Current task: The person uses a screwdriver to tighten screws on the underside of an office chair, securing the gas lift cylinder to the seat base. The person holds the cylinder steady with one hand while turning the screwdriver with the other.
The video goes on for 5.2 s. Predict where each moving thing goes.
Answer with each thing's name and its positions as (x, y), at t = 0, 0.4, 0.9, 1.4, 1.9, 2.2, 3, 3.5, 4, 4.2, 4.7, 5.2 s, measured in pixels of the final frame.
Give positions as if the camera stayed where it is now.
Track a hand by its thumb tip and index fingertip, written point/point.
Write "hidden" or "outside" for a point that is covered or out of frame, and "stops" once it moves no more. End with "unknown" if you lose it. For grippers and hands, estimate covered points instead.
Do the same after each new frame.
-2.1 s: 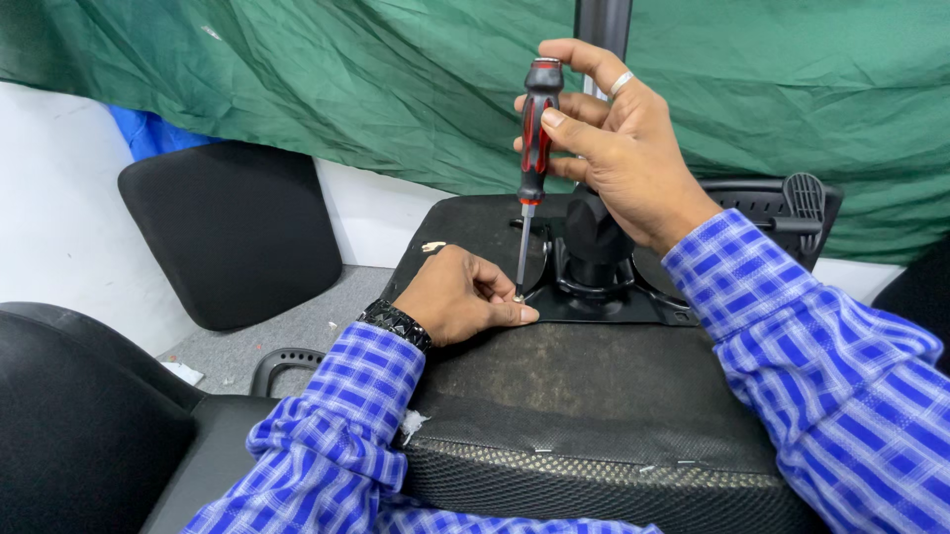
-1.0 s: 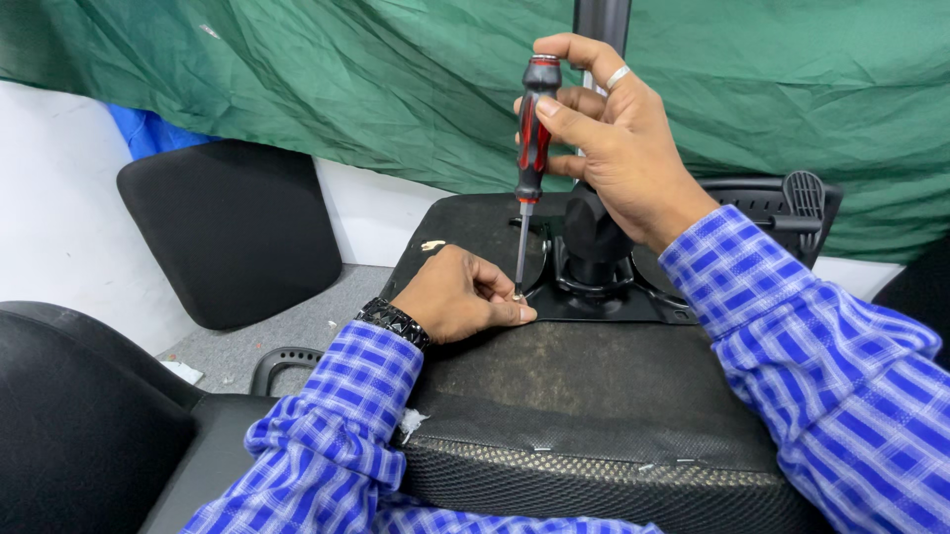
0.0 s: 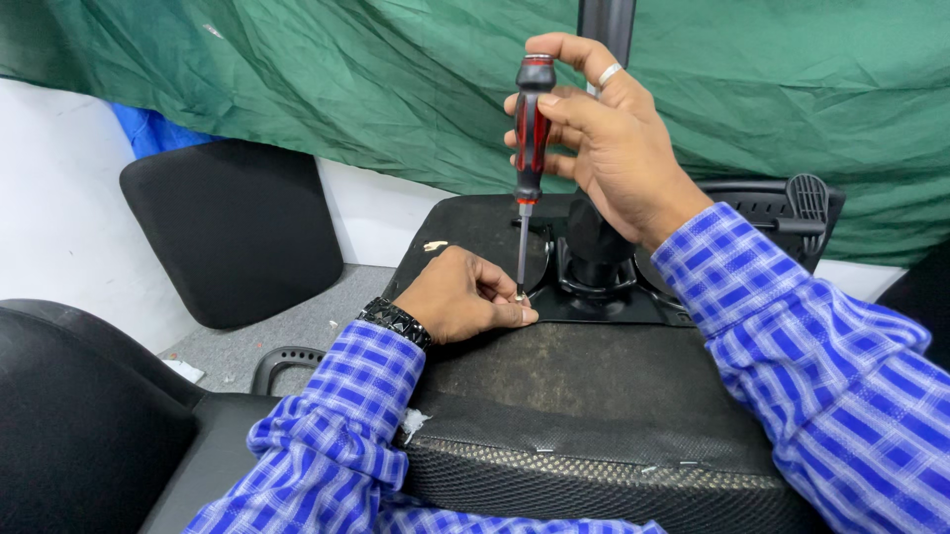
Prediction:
red and black screwdriver: (530, 160) (531, 160) (532, 161) (529, 161) (533, 161) (528, 160) (533, 164) (532, 165) (522, 162) (525, 162) (523, 165) (552, 125)
right hand: (544, 101)/(534, 54) (528, 105)/(535, 44) (538, 100)/(538, 50) (541, 97)/(536, 53) (518, 121)/(541, 59) (535, 108)/(531, 49) (526, 113)/(534, 54) (528, 107)/(533, 57) (502, 118)/(528, 66) (501, 118)/(531, 59) (498, 114)/(516, 53) (546, 77)/outside

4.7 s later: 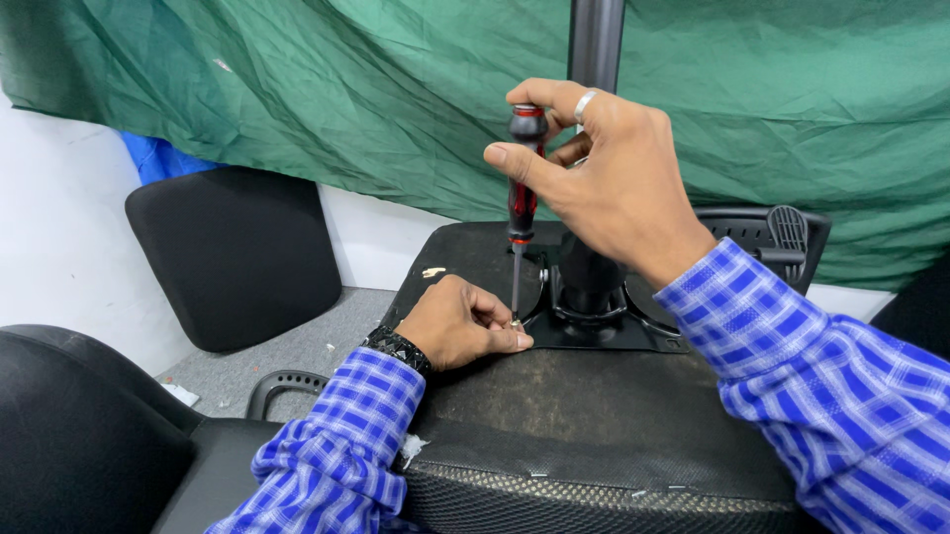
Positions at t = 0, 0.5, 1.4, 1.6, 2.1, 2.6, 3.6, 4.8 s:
red and black screwdriver: (521, 200) (547, 163) (538, 263) (525, 285) (527, 292) (564, 259) outside (852, 280)
brass screw: (515, 325) (514, 325) (513, 323) (515, 327) (519, 338) (512, 294) outside hidden
left hand: (525, 344)/(509, 341) (527, 344)/(508, 338) (532, 345)/(501, 340) (531, 351)/(497, 346) (492, 345)/(509, 327) (499, 290)/(509, 304) (475, 307)/(460, 311) (522, 270)/(507, 262)
right hand: (497, 154)/(513, 100) (541, 121)/(554, 47) (519, 309)/(543, 271) (505, 327)/(533, 287) (512, 315)/(512, 293) (521, 279)/(532, 263) outside (778, 236)/(762, 224)

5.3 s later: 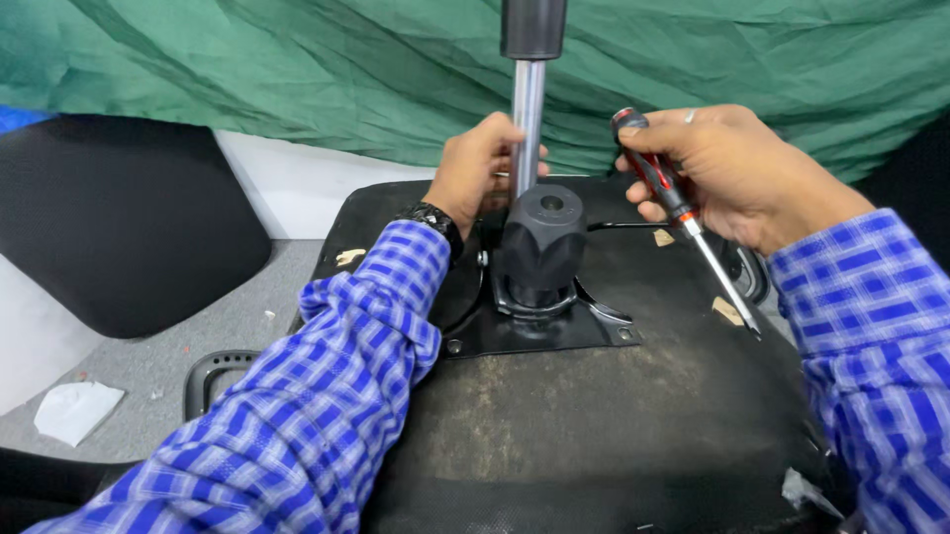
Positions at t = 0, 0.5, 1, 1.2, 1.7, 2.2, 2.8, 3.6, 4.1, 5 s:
red and black screwdriver: (675, 205) (649, 261) (646, 266) (646, 266) (648, 278) (653, 278) (614, 216) (611, 240) (602, 251) (658, 313)
black chair seat with gas lift cylinder: (546, 349) (535, 368) (535, 370) (535, 370) (544, 368) (543, 362) (543, 362) (539, 399) (501, 388) (510, 328)
left hand: (514, 133)/(532, 157) (540, 123)/(556, 144) (406, 147)/(470, 140) (414, 153)/(479, 148) (510, 140)/(529, 125) (363, 103)/(473, 97) (425, 137)/(476, 148) (560, 114)/(538, 157) (582, 60)/(536, 106) (598, 98)/(541, 121)
right hand: (628, 130)/(618, 136) (601, 201)/(593, 211) (602, 202)/(591, 215) (620, 192)/(607, 208) (620, 207)/(609, 216) (612, 214)/(608, 216) (596, 224)/(599, 231) (577, 252)/(606, 259) (550, 272)/(599, 284) (551, 267)/(590, 289)

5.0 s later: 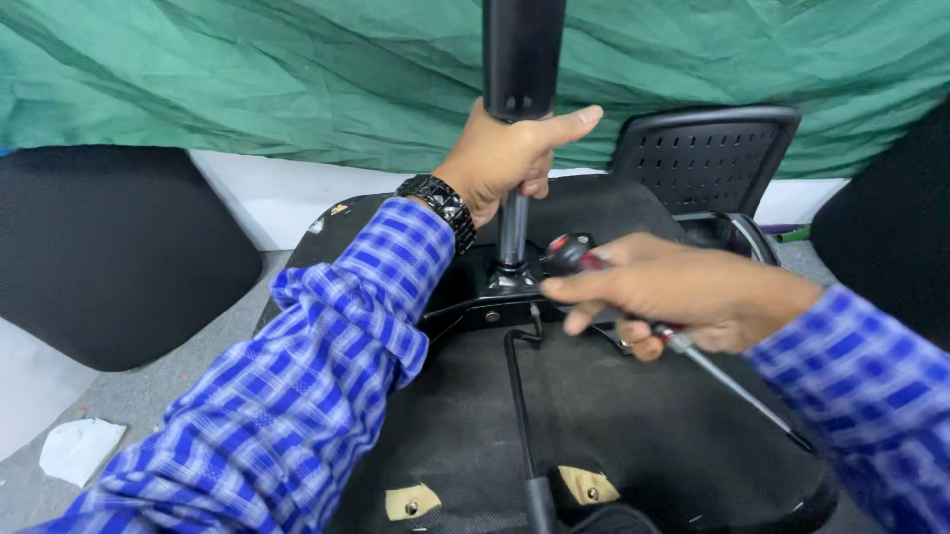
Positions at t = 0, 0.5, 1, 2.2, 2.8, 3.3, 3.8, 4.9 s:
red and black screwdriver: (661, 329) (702, 142) (690, 202) (687, 201) (670, 203) (683, 209) (668, 208) (633, 195)
black chair seat with gas lift cylinder: (512, 349) (476, 308) (474, 306) (446, 301) (444, 303) (445, 306) (447, 307) (458, 306)
brass screw: (553, 231) (553, 231) (599, 309) (598, 312) (591, 308) (598, 313) (589, 307) (587, 302)
left hand: (594, 115)/(536, 139) (570, 88)/(554, 111) (547, 80)/(538, 121) (531, 84)/(517, 101) (529, 83)/(518, 100) (529, 86)/(518, 105) (531, 88)/(520, 106) (519, 139)/(515, 166)
right hand: (551, 286)/(591, 305) (678, 136)/(752, 63) (668, 194)/(747, 103) (652, 194)/(689, 175) (649, 200)/(723, 124) (646, 204)/(668, 215) (641, 203)/(716, 123) (640, 151)/(681, 105)

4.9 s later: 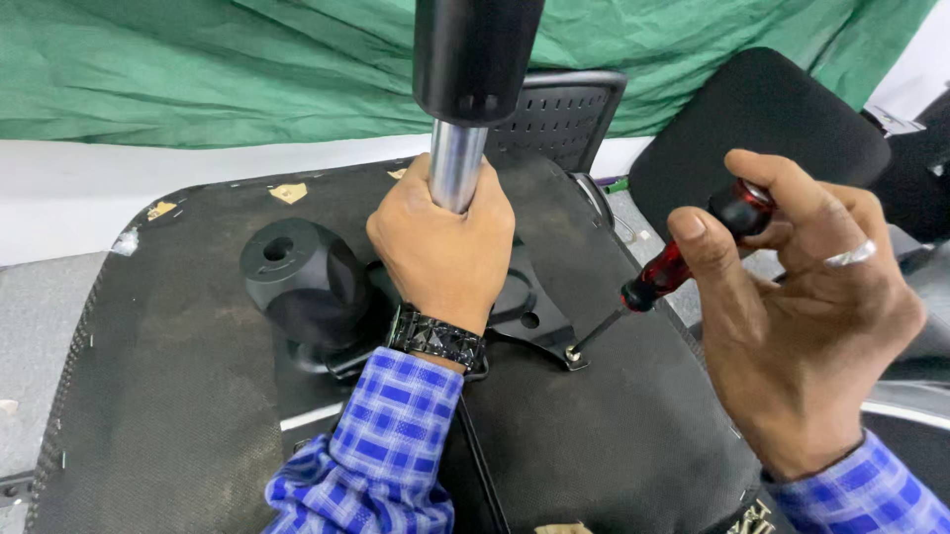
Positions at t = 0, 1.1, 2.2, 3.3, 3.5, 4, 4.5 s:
red and black screwdriver: (671, 267) (650, 280) (651, 285) (638, 283) (638, 282) (639, 279) (634, 290)
black chair seat with gas lift cylinder: (401, 363) (375, 356) (384, 363) (381, 369) stops
brass screw: (573, 355) (548, 360) (542, 371) (543, 374) (541, 377) (541, 382) (543, 385)
right hand: (681, 213)/(736, 160) (661, 249)/(741, 192) (674, 257)/(734, 178) (651, 233)/(723, 174) (666, 244)/(721, 169) (665, 232)/(714, 164) (653, 250)/(705, 179)

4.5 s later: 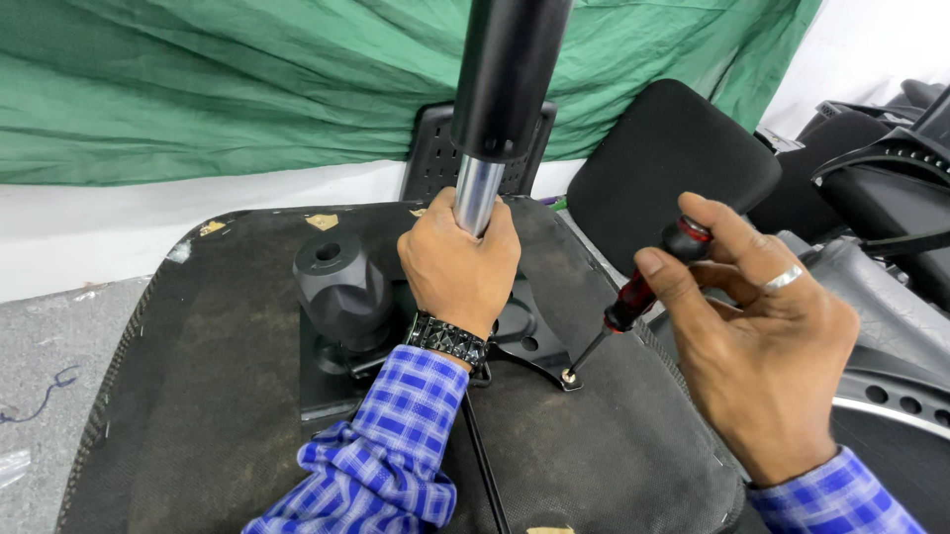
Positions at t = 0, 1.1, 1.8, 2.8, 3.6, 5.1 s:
red and black screwdriver: (638, 294) (659, 291) (641, 294) (654, 278) (646, 285) (632, 269)
black chair seat with gas lift cylinder: (420, 378) (408, 359) stops
brass screw: (568, 377) (575, 358) (570, 357) (571, 357) (569, 360) (560, 358)
left hand: (497, 196)/(482, 220) (487, 186)/(477, 216) (487, 186)/(477, 221) (489, 185)/(474, 219) (489, 188)/(478, 215) (489, 185)/(469, 204)
right hand: (653, 262)/(688, 206) (678, 269)/(711, 216) (644, 279)/(691, 213) (678, 260)/(721, 196) (654, 274)/(699, 203) (631, 245)/(672, 181)

